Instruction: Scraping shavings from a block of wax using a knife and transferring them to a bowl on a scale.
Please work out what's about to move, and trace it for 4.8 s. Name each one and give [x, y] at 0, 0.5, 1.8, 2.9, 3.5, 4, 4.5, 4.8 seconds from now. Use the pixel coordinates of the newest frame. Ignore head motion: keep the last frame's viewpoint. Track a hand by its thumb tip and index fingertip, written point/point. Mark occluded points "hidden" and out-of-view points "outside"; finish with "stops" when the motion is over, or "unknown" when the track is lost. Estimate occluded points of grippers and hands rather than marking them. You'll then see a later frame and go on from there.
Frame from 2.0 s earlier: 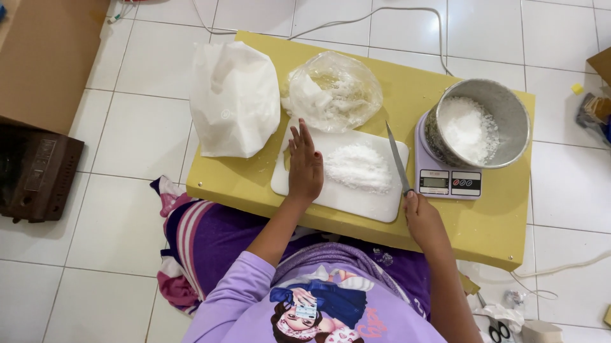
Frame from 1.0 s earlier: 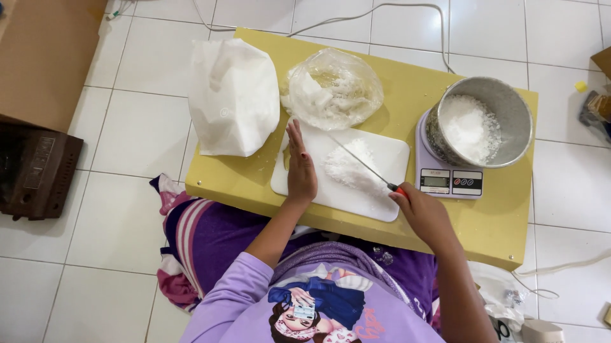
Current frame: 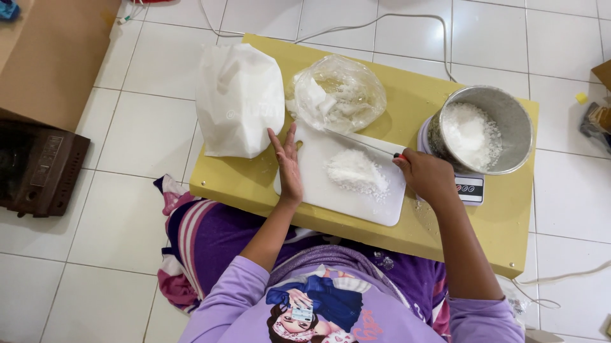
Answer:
kitchen knife with red and black handle: [377, 151] [376, 154] [382, 171] [372, 200] [366, 175] [365, 167] [366, 151] [366, 161]
left hand: [277, 154]/[268, 129] [276, 153]/[268, 129] [278, 152]/[268, 128] [292, 159]/[285, 123] [346, 146]/[337, 117] [343, 135]/[338, 109] [347, 119]/[340, 91] [347, 131]/[343, 105]
right hand: [396, 159]/[405, 165] [396, 164]/[405, 170] [398, 184]/[407, 193] [394, 202]/[402, 216] [393, 168]/[400, 189] [393, 161]/[399, 180] [395, 147]/[400, 165] [390, 156]/[396, 173]

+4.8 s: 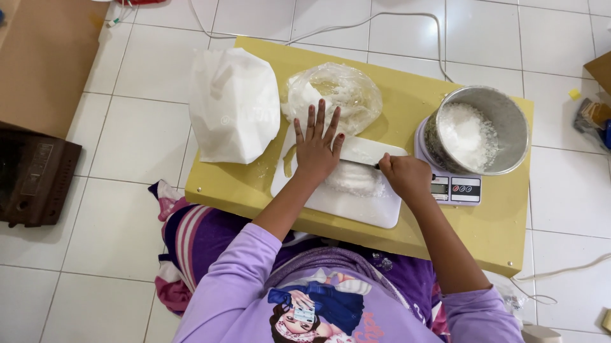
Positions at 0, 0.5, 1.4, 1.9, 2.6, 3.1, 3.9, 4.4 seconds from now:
kitchen knife with red and black handle: [363, 164] [362, 171] [358, 185] [358, 186] [370, 166] [336, 195] [347, 203] [373, 169]
left hand: [343, 134]/[339, 108] [341, 140]/[334, 114] [340, 149]/[334, 123] [329, 151]/[323, 119] [305, 145]/[302, 111] [291, 150]/[286, 111] [298, 150]/[293, 113] [312, 146]/[311, 112]
right hand: [387, 158]/[393, 174] [386, 165]/[392, 182] [384, 178]/[389, 195] [387, 180]/[393, 199] [400, 166]/[409, 184] [350, 212]/[348, 229] [359, 220]/[368, 234] [391, 182]/[398, 190]

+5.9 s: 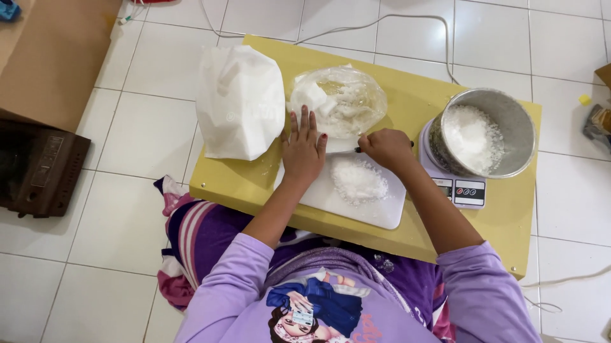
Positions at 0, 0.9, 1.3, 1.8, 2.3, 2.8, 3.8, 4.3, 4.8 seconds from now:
kitchen knife with red and black handle: [346, 152] [362, 177] [362, 182] [364, 191] [363, 207] [365, 190] [367, 183] [371, 177] [375, 167]
left hand: [324, 135]/[312, 113] [345, 147]/[338, 121] [344, 152]/[337, 127] [344, 157]/[337, 131] [340, 167]/[334, 137] [346, 153]/[338, 124] [348, 149]/[339, 123] [354, 141]/[346, 113] [364, 134]/[357, 108]
right hand: [361, 139]/[374, 153] [376, 173]/[389, 188] [377, 179]/[390, 193] [385, 185]/[391, 202] [378, 199]/[384, 216] [387, 186]/[392, 205] [392, 176]/[395, 196] [394, 172]/[397, 192] [398, 165]/[399, 182]

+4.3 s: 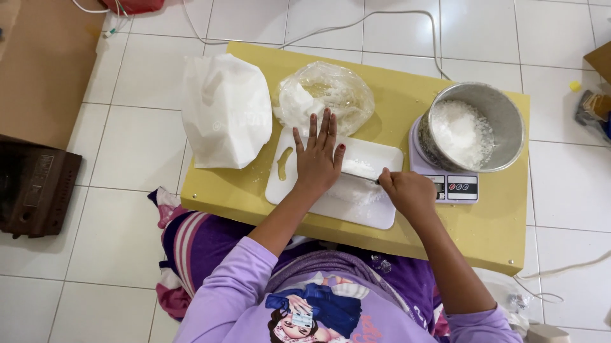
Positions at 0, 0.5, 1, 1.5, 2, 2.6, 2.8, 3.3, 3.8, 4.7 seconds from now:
kitchen knife with red and black handle: [363, 178] [366, 168] [365, 182] [363, 185] [360, 189] [363, 193] [366, 195] [360, 198] [361, 186] [365, 182]
left hand: [343, 144]/[333, 116] [353, 136]/[346, 110] [350, 148]/[343, 123] [344, 152]/[341, 128] [341, 153]/[334, 130] [346, 157]/[339, 133] [347, 159]/[341, 131] [340, 166]/[331, 136] [338, 152]/[331, 126] [344, 148]/[337, 123]
right hand: [386, 172]/[390, 192] [389, 165]/[392, 181] [388, 179]/[389, 196] [386, 182]/[389, 199] [386, 187]/[391, 203] [387, 192]/[392, 209] [393, 192]/[397, 211] [385, 194]/[390, 213] [389, 183]/[393, 203] [391, 178]/[394, 196]

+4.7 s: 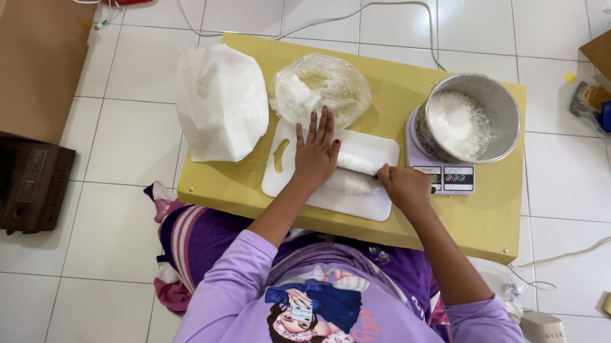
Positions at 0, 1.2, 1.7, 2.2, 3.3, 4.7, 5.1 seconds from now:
kitchen knife with red and black handle: [361, 172] [376, 176] [357, 179] [358, 186] [380, 169] [441, 162] [459, 153]
white plastic cutting board: [330, 170] [330, 170] [330, 170] [330, 170] [330, 173] [388, 116] [396, 116]
pile of white wax shavings: [354, 171] [343, 172] [337, 171] [340, 171] [342, 178] [400, 115] [409, 114]
left hand: [339, 139]/[332, 113] [305, 146]/[300, 122] [283, 150]/[276, 135] [277, 155]/[268, 139] [274, 151]/[268, 146] [315, 96]/[309, 86] [323, 94]/[317, 83]
right hand: [387, 168]/[390, 186] [386, 191]/[381, 215] [371, 191]/[376, 206] [379, 190]/[379, 201] [394, 182]/[390, 207] [460, 191]/[456, 205] [478, 182]/[470, 198]

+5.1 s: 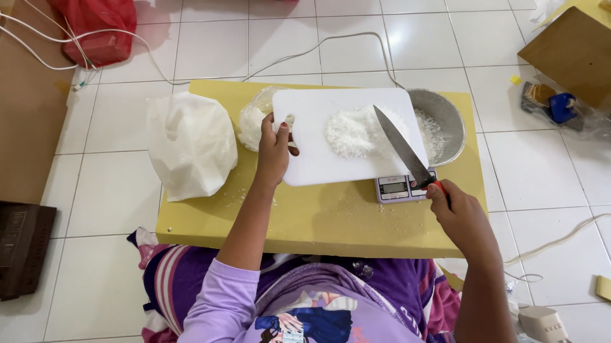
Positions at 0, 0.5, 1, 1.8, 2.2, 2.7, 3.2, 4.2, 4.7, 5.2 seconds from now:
kitchen knife with red and black handle: [412, 162] [416, 165] [430, 161] [412, 148] [437, 154] [406, 137] [427, 146] [413, 177] [427, 172] [448, 170]
left hand: [282, 124]/[278, 115] [285, 124]/[282, 115] [284, 123]/[283, 112] [288, 120]/[283, 110] [286, 120]/[282, 110] [289, 122]/[284, 112] [291, 119]/[287, 109] stops
right hand: [432, 186]/[431, 201] [436, 188]/[443, 209] [448, 183]/[444, 201] [420, 163]/[414, 183] [447, 172]/[438, 189] [417, 151]/[409, 169] [427, 169]/[429, 185] [433, 200]/[446, 215] [448, 197]/[459, 213] [465, 192]/[476, 213]

